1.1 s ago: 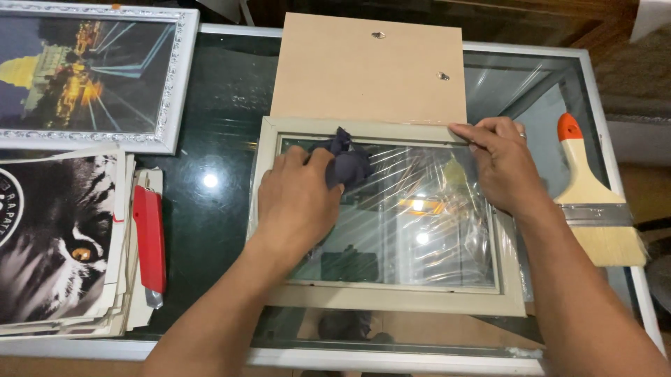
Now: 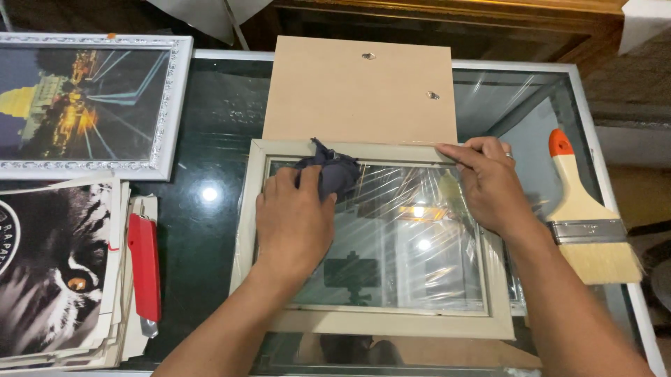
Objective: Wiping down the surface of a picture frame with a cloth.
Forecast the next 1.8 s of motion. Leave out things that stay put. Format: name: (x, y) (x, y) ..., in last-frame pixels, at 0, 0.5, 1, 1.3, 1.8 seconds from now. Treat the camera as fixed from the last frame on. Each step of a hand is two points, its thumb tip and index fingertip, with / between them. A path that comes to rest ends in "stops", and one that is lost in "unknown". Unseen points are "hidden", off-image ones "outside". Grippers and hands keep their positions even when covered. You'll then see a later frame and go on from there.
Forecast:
dark blue cloth: (333, 172) (347, 186) (393, 233) (334, 208) (336, 249)
left hand: (327, 200)/(314, 172) (330, 218)/(327, 187) (367, 255)/(378, 230) (311, 241)/(309, 210) (300, 259)/(314, 247)

